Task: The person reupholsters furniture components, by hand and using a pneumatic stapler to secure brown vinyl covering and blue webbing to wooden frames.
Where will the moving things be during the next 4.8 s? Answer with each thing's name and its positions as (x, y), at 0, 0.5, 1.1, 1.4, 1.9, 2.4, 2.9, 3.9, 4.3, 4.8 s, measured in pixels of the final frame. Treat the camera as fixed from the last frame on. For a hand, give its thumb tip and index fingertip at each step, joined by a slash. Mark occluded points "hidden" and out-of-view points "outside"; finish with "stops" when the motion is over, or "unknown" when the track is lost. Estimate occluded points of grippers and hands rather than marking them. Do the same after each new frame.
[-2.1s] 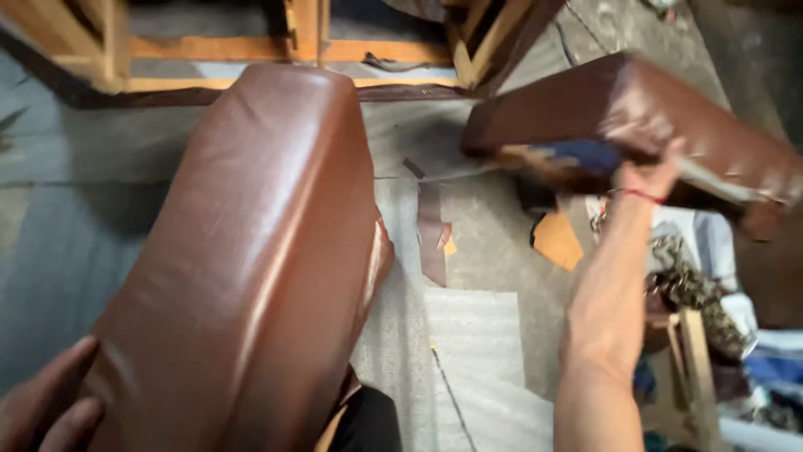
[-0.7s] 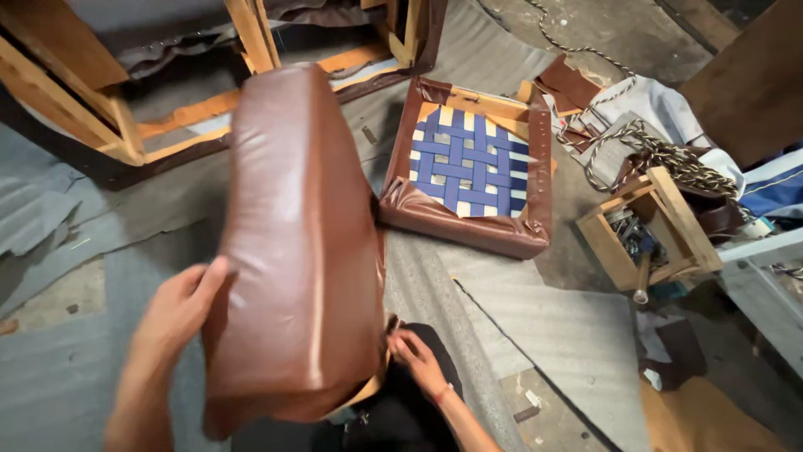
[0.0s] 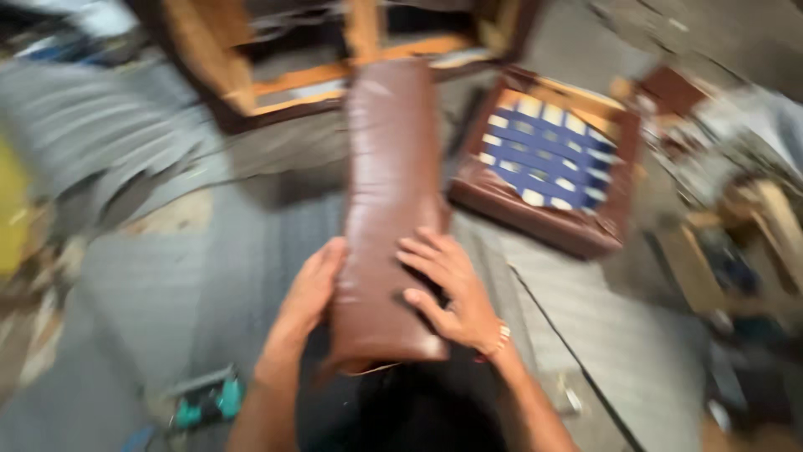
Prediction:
seat cushion with loose brown vinyl cover: (391, 220) (368, 211) (359, 214) (290, 231) (272, 253) (265, 273) (266, 273) (272, 258) stops
left hand: (332, 245)/(355, 249) (313, 287)/(338, 290) (290, 281)/(290, 285) (181, 325)/(187, 301) (145, 353)/(178, 334) (168, 351)/(147, 375) (255, 368)/(237, 372) (392, 317)/(391, 305) (395, 317)/(394, 306) (405, 324)/(403, 309)
right hand: (415, 296)/(412, 257) (390, 322)/(373, 289) (418, 274)/(426, 224) (405, 221)/(372, 211) (374, 268)/(371, 265) (402, 309)/(387, 321) (413, 311)/(414, 304) (398, 333)/(390, 319) (393, 298)/(382, 289) (396, 303)/(393, 300)

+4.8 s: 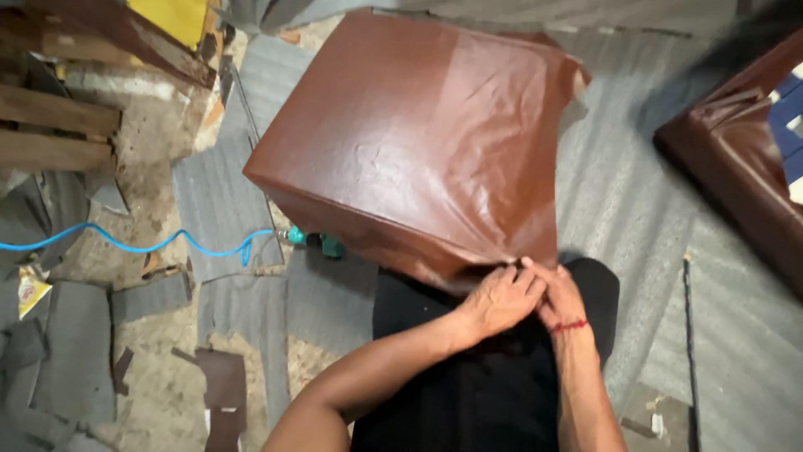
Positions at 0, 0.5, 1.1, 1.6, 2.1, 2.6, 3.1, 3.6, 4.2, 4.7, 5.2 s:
seat cushion with loose brown vinyl cover: (420, 144) (419, 149) (408, 147) (428, 144) (432, 142) (428, 142) (432, 139) (414, 143) (389, 143) (386, 141) (405, 157)
left hand: (533, 294)/(539, 279) (396, 239)/(383, 206) (480, 287)/(484, 256) (488, 276)/(491, 255) (481, 286)/(494, 270) (480, 284)/(481, 269) (480, 280)/(493, 269) (401, 286)/(400, 280) (353, 213)/(347, 204) (410, 218)/(426, 205) (395, 209)/(399, 193)
right hand: (529, 259)/(526, 252) (529, 267)/(539, 262) (516, 261)/(519, 248) (511, 270)/(505, 262) (502, 281)/(505, 271) (490, 284)/(490, 270) (501, 278)/(498, 273) (494, 265)/(491, 255) (521, 215)/(512, 208) (517, 218)/(501, 215) (499, 302)/(490, 304)

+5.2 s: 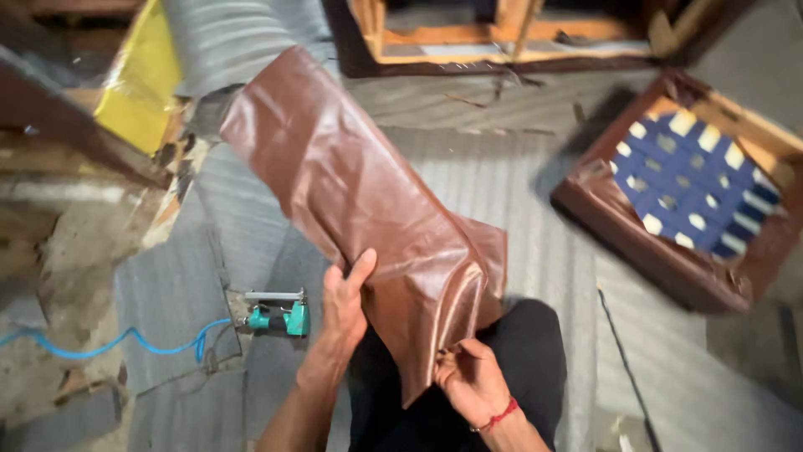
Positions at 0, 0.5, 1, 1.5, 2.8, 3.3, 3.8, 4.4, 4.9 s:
seat cushion with loose brown vinyl cover: (370, 220) (383, 224) (376, 232) (379, 230) (416, 237) (404, 226) (339, 253) (311, 216) (479, 199)
left hand: (368, 257)/(368, 248) (365, 292)/(360, 285) (322, 320)/(331, 314) (430, 373)/(428, 363) (463, 333)/(455, 304) (453, 319)/(443, 288) (322, 369)/(322, 341) (262, 273)/(245, 248) (289, 178)/(291, 188)
right hand: (460, 335)/(453, 338) (438, 346)/(434, 328) (425, 352)/(418, 328) (427, 350)/(420, 355) (464, 325)/(478, 277) (479, 295)/(468, 261) (432, 270)/(430, 261) (467, 251)/(447, 248) (657, 109)/(638, 136)

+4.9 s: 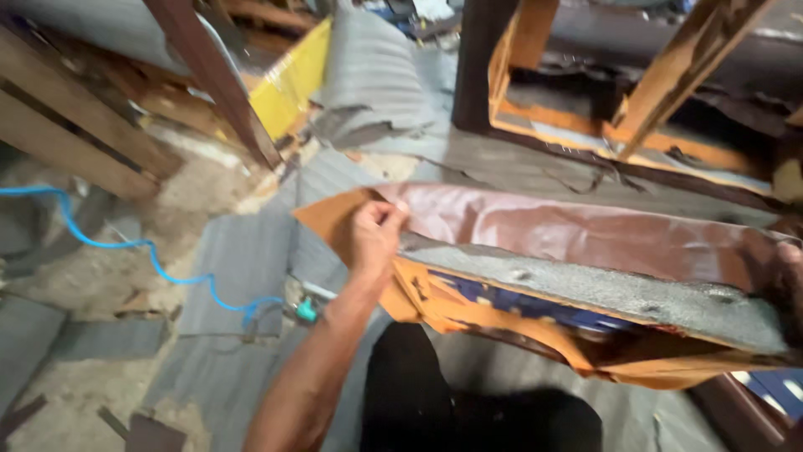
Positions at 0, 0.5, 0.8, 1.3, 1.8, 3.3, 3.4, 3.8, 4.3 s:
seat cushion with loose brown vinyl cover: (565, 282) (616, 338) (575, 324) (493, 297) (503, 284) (506, 318) (501, 319) (496, 339) (554, 433)
left hand: (406, 204)/(403, 212) (458, 254)/(452, 262) (454, 265)/(455, 264) (413, 270)/(414, 273) (471, 307)/(461, 310) (466, 390)/(478, 405) (479, 403)/(474, 423) (418, 373)/(438, 398) (469, 349)/(491, 375)
right hand: (781, 259)/(750, 279) (507, 318)/(515, 275) (473, 279)/(466, 248) (517, 268)/(495, 243) (525, 226)/(515, 211) unknown

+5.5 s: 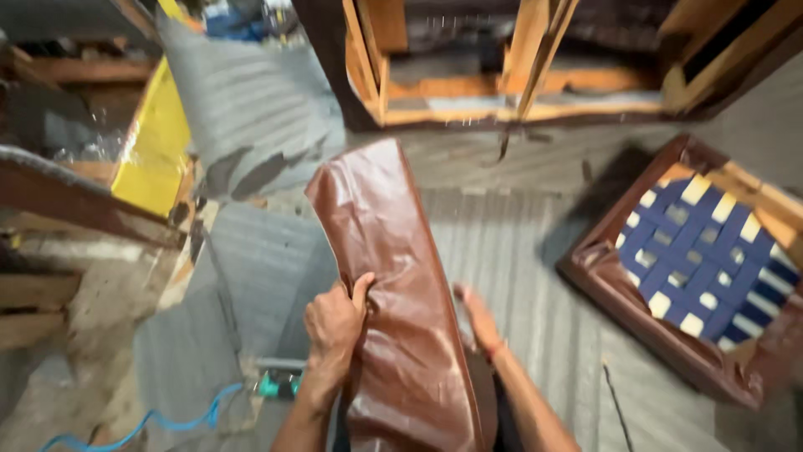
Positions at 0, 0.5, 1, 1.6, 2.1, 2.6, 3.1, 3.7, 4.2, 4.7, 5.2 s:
seat cushion with loose brown vinyl cover: (395, 308) (383, 313) (390, 326) (403, 302) (371, 334) (407, 274) (431, 276) (439, 280) (401, 302) (389, 288) (395, 273)
left hand: (366, 278)/(347, 288) (327, 302)/(341, 308) (321, 315)/(337, 314) (351, 298)/(361, 304) (302, 342)/(317, 359) (374, 306)/(398, 311) (432, 308)/(452, 319) (440, 339)/(457, 360) (388, 358)/(386, 364) (410, 380)/(404, 388) (407, 358)/(401, 348)
right hand: (463, 287)/(449, 279) (443, 284)/(434, 256) (472, 265)/(460, 244) (452, 305)/(440, 278) (432, 328)/(426, 303) (397, 302)/(390, 257) (426, 326)/(413, 275) (447, 370)/(436, 321) (418, 379)/(401, 345) (486, 296)/(478, 289) (461, 276)/(451, 268)

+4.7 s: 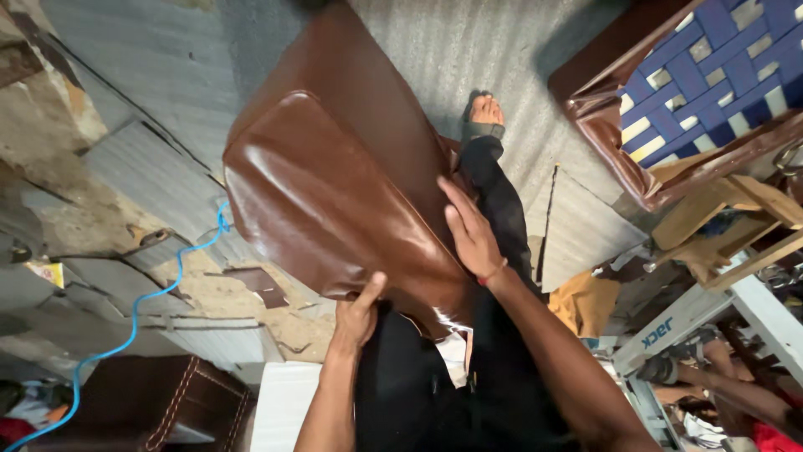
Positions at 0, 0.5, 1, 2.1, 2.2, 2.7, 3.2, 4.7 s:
seat cushion with loose brown vinyl cover: (345, 182) (350, 184) (341, 182) (346, 171) (357, 172) (365, 163) (385, 148) (384, 112)
left hand: (379, 283)/(375, 271) (375, 287)/(368, 253) (322, 250)/(321, 249) (327, 206)/(345, 204) (325, 205)/(346, 206) (333, 195)/(361, 196) (357, 159)/(387, 173) (454, 99)/(461, 72)
right hand: (450, 208)/(443, 182) (424, 210)/(414, 170) (387, 196)/(389, 145) (409, 144)/(401, 116) (425, 126)/(409, 94) (440, 211)/(433, 177) (297, 137)/(291, 121) (414, 196)/(413, 183)

